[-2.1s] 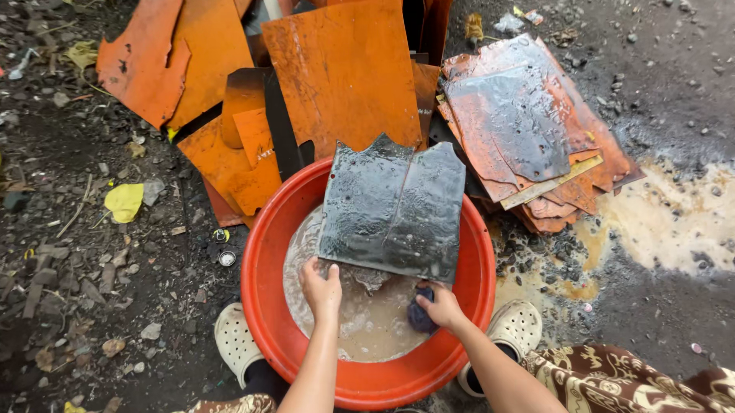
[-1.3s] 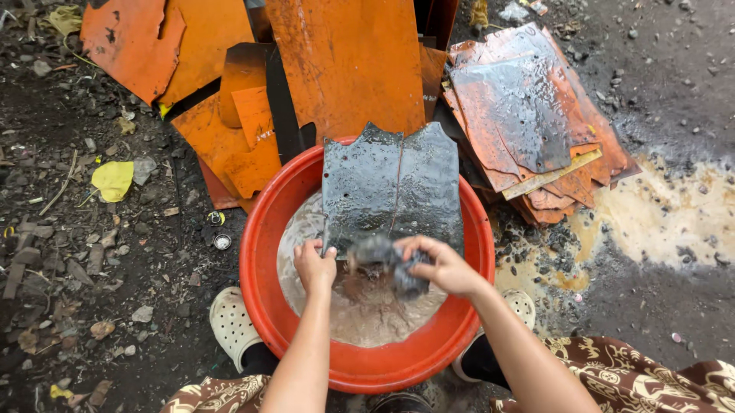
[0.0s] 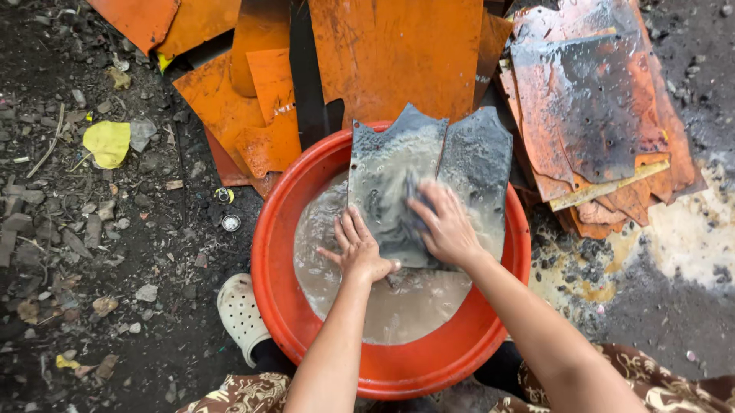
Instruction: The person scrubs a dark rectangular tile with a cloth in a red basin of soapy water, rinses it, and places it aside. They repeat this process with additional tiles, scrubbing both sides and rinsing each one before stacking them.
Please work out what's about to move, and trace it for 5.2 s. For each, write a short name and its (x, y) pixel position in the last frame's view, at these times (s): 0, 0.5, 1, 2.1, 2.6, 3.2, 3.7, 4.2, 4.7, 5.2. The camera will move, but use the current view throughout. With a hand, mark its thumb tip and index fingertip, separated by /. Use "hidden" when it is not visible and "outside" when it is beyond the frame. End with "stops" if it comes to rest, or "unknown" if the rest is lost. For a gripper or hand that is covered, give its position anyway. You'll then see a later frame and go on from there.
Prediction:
dark jagged-edged tile with orange back: (428, 189) (427, 188) (420, 183) (425, 178) (430, 181) (423, 185) (419, 184) (421, 177) (415, 178) (416, 183)
blue-grey cloth: (416, 206) (393, 189) (412, 128) (352, 154) (352, 150) (388, 156) (431, 127) (399, 125) (430, 179) (442, 196)
right hand: (418, 231)/(409, 203) (401, 207)/(399, 172) (406, 160)/(413, 128) (361, 181)/(352, 146) (355, 179)/(349, 143) (387, 181)/(382, 145) (416, 154)/(425, 121) (393, 157)/(386, 125) (431, 199)/(425, 167) (442, 207)/(447, 178)

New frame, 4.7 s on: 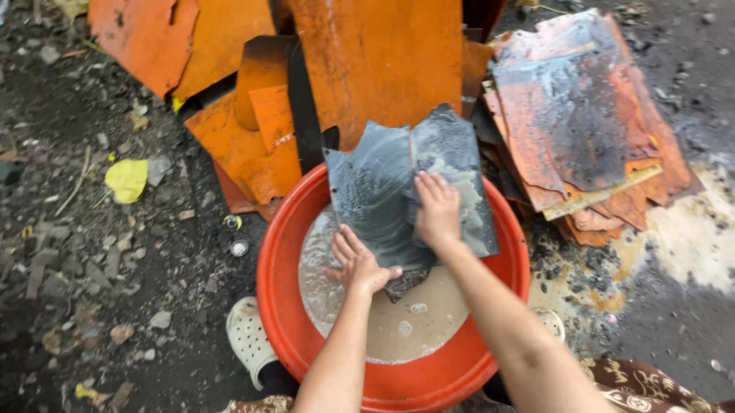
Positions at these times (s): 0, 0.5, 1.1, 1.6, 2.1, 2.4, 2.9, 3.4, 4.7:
dark jagged-edged tile with orange back: (409, 193) (412, 198) (398, 215) (389, 209) (392, 216) (392, 215) (396, 213) (396, 211) (394, 219)
blue-grey cloth: (423, 193) (436, 209) (459, 263) (428, 206) (436, 162) (428, 224) (454, 208) (409, 204) (472, 158)
left hand: (402, 272)/(338, 227) (405, 275)/(338, 229) (398, 285)/(345, 224) (420, 284)/(373, 219) (422, 286)/(377, 220) (422, 285)/(377, 217) (425, 286)/(382, 217) (427, 285)/(381, 217) (425, 280)/(381, 216)
right hand: (425, 213)/(417, 182) (438, 219)/(440, 191) (456, 280)/(456, 250) (427, 217)/(420, 191) (422, 183)/(423, 160) (427, 229)/(423, 197) (431, 210)/(439, 182) (396, 209)/(403, 189) (474, 152)/(480, 144)

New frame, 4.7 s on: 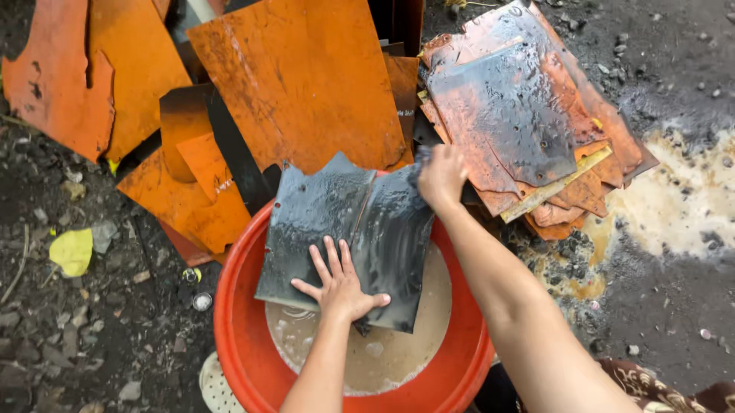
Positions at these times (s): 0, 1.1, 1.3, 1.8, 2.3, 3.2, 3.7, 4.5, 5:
dark jagged-edged tile with orange back: (348, 243) (331, 235) (322, 231) (334, 225) (346, 213) (357, 218) (354, 220) (346, 231) (346, 231)
blue-grey cloth: (425, 164) (375, 374) (354, 338) (310, 290) (297, 259) (267, 262) (379, 260) (378, 233) (419, 194)
left hand: (391, 301)/(339, 240) (335, 322)/(334, 310) (318, 305)/(329, 294) (343, 276)/(336, 267) (338, 268)/(324, 253) (299, 257)/(285, 251) (401, 272)/(390, 250) (383, 310)/(328, 244) (384, 297)/(333, 243)
right hand: (426, 157)/(431, 148) (376, 367)/(371, 352) (365, 342)/(357, 329) (387, 286)/(399, 254) (396, 271)/(396, 262) (396, 278)/(402, 262) (409, 274)/(414, 256) (365, 235)/(372, 224) (418, 197)/(425, 186)

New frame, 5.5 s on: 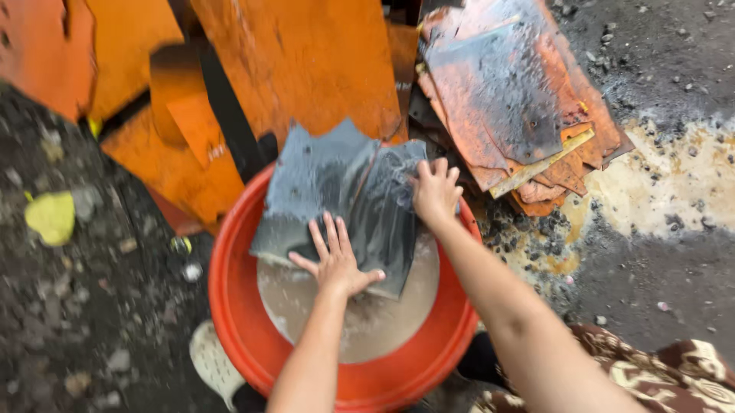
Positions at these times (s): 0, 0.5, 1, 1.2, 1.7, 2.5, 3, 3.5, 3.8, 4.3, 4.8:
dark jagged-edged tile with orange back: (341, 210) (345, 213) (348, 219) (342, 211) (328, 214) (337, 235) (335, 235) (344, 241) (343, 233) (344, 237) (343, 240)
blue-grey cloth: (411, 184) (392, 272) (414, 298) (402, 303) (404, 353) (338, 241) (350, 184) (319, 174) (388, 153) (355, 216) (396, 182)
left hand: (383, 285)/(335, 225) (375, 265)/(331, 226) (361, 304)/(347, 274) (362, 304)/(336, 294) (357, 291)/(307, 281) (358, 301)/(304, 240) (362, 295)/(301, 237) (365, 294)/(307, 236) (367, 297)/(309, 235) (371, 300)/(313, 238) (372, 299)/(315, 237)
right hand: (413, 190)/(419, 177) (394, 278)/(390, 267) (411, 317)/(403, 297) (398, 338)/(387, 322) (411, 367)/(399, 346) (341, 258)/(332, 225) (336, 185)/(340, 161) (312, 190)/(303, 169) (376, 148)/(379, 137) (345, 224)/(352, 212) (389, 170)/(396, 165)

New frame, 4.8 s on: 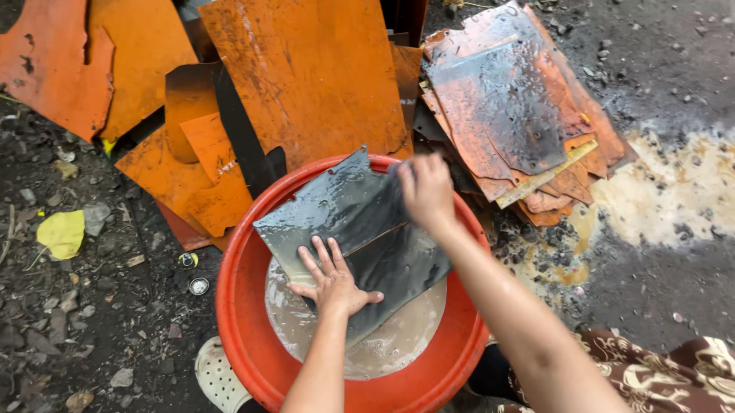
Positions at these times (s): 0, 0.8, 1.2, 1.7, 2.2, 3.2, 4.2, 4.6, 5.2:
dark jagged-edged tile with orange back: (354, 241) (362, 232) (360, 243) (355, 239) (360, 226) (363, 214) (364, 218) (375, 224) (369, 217)
blue-grey cloth: (408, 184) (377, 243) (461, 248) (415, 291) (376, 342) (409, 268) (415, 232) (326, 281) (424, 296)
left hand: (382, 300)/(325, 238) (386, 299)/(334, 239) (384, 298)/(330, 239) (339, 297)/(303, 269) (332, 314)/(327, 305) (331, 294)/(300, 280) (319, 293)/(295, 265) (305, 280)/(302, 265) (323, 281)/(294, 261)
right hand: (402, 171)/(408, 166) (369, 246)/(375, 244) (468, 234)/(470, 234) (412, 312)/(414, 277) (388, 354)/(388, 329) (397, 274)/(397, 254) (407, 244)/(417, 224) (319, 316)/(312, 294) (437, 294)/(441, 281)

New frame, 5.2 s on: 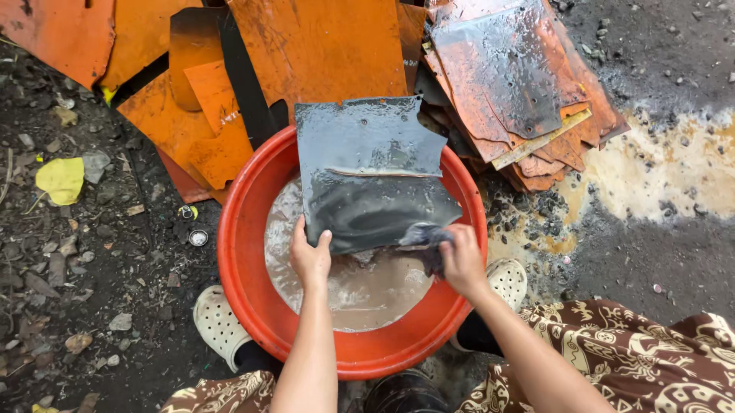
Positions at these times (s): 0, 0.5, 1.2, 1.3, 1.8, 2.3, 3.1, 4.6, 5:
dark jagged-edged tile with orange back: (374, 174) (361, 164) (367, 171) (366, 171) (373, 167) (371, 173) (371, 171) (371, 171) (368, 75)
blue-grey cloth: (428, 244) (397, 197) (351, 105) (369, 108) (279, 103) (412, 100) (381, 205) (459, 217) (485, 109)
left hand: (329, 235)/(301, 216) (371, 236)/(314, 192) (375, 234)/(312, 197) (376, 234)/(314, 198) (382, 233)/(319, 198) (379, 237)/(317, 199) (367, 243)/(319, 199) (287, 217)/(279, 211) (295, 114)/(278, 84)
right hand: (441, 242)/(444, 230) (423, 191)/(423, 158) (347, 106)/(350, 81) (361, 108)/(367, 84) (278, 135)/(276, 113) (408, 105)/(414, 88) (375, 208)/(388, 190) (476, 201)/(466, 195) (512, 86)/(494, 76)

